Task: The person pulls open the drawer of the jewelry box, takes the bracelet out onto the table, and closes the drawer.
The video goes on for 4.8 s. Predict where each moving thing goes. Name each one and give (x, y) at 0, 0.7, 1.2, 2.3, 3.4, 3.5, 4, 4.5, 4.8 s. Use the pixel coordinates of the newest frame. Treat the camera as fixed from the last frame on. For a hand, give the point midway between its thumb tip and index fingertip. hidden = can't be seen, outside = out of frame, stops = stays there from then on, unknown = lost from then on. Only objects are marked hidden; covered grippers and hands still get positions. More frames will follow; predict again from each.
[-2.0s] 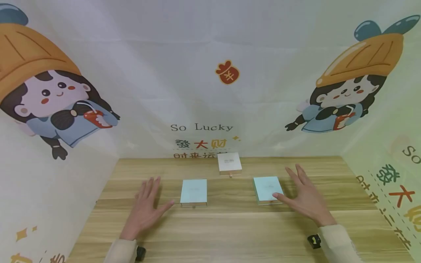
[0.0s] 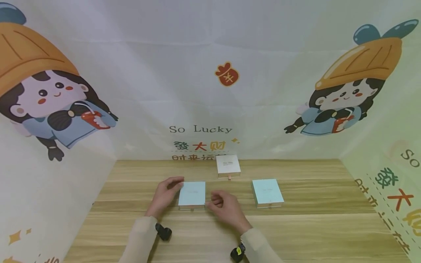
left hand: (180, 177) (181, 179) (178, 181) (173, 199) (175, 198) (176, 195) (188, 190) (192, 194) (192, 194)
right hand: (204, 194) (198, 197) (200, 196) (199, 186) (198, 182) (199, 182) (201, 193) (196, 198) (197, 198)

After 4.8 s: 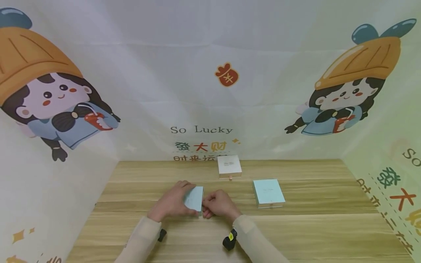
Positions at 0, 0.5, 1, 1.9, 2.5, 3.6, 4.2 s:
right hand: (198, 198) (198, 197) (198, 197) (205, 197) (211, 197) (218, 197) (220, 193)

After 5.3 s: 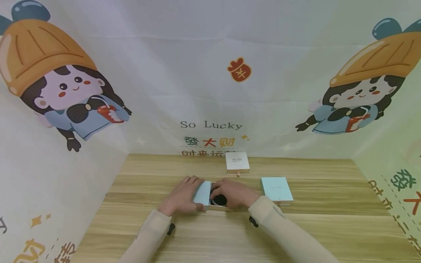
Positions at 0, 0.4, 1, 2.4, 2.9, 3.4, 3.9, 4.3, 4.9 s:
translucent bangle bracelet: (220, 196) (220, 195) (221, 195) (212, 225) (203, 244) stops
right hand: (213, 196) (213, 196) (213, 197) (204, 218) (197, 241) (195, 246) (192, 239) (199, 222) (213, 190)

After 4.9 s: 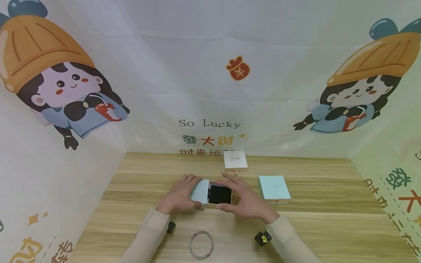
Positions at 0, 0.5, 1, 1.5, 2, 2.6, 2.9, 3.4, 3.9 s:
right hand: (211, 189) (225, 174) (230, 183) (226, 193) (225, 193) (221, 192) (220, 192) stops

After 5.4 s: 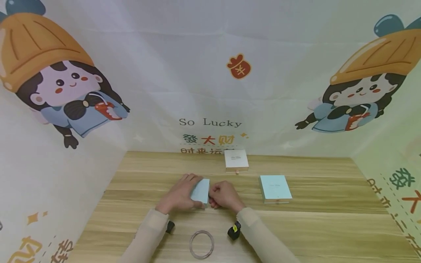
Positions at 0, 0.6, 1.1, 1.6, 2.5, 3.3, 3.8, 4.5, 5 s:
left hand: (200, 187) (191, 181) (185, 188) (185, 190) (179, 181) (181, 175) (180, 175) (189, 164) (207, 154)
right hand: (205, 190) (205, 181) (201, 180) (200, 183) (203, 189) (199, 197) (199, 196) (208, 175) (228, 162)

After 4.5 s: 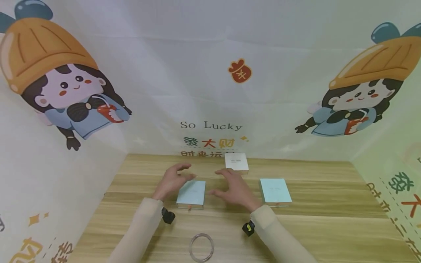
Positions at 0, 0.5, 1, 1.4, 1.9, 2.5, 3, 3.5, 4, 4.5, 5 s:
white jewelry box: (236, 163) (236, 163) (237, 163) (236, 163) (236, 163) (234, 164) (229, 165) (227, 168) stops
left hand: (190, 166) (207, 157) (220, 153) (222, 154) (221, 155) (220, 159) (214, 166) (215, 160) (217, 171) (223, 165) (226, 165)
right hand: (208, 178) (229, 165) (236, 161) (234, 163) (236, 163) (236, 165) (234, 163) (230, 160) (229, 159) (235, 163) (232, 170)

